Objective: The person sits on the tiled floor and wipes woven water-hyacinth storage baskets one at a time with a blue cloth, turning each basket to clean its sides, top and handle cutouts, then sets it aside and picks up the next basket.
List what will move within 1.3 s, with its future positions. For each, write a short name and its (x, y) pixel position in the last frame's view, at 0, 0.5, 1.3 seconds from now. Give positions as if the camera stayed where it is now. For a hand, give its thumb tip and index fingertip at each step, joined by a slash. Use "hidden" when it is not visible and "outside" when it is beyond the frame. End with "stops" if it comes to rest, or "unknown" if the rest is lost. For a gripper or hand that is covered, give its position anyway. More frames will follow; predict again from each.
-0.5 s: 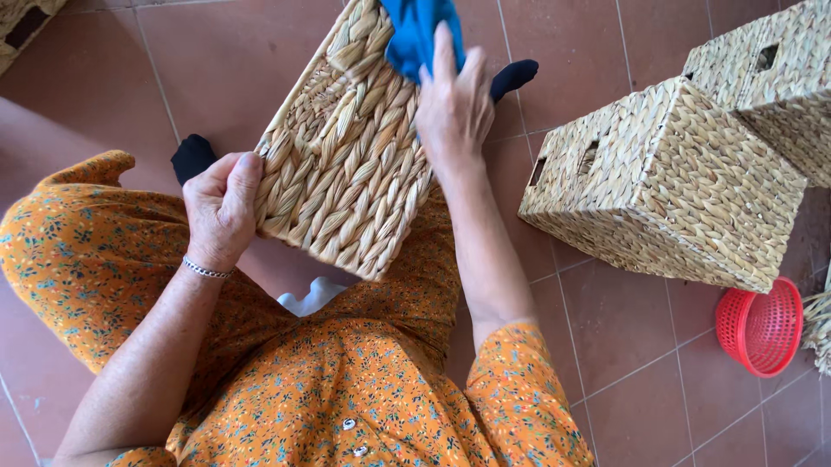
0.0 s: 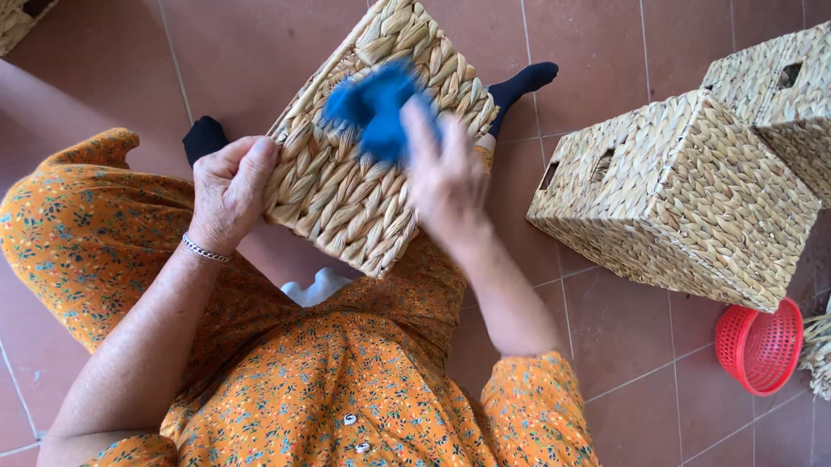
woven water-hyacinth basket: (370, 145) (353, 118) (348, 111)
blue cloth: (377, 109) (290, 236) (289, 210)
left hand: (267, 146)/(280, 152) (239, 128)/(247, 132) (227, 117)/(240, 137)
right hand: (412, 143)/(416, 100) (343, 260)/(320, 225) (339, 239)/(313, 207)

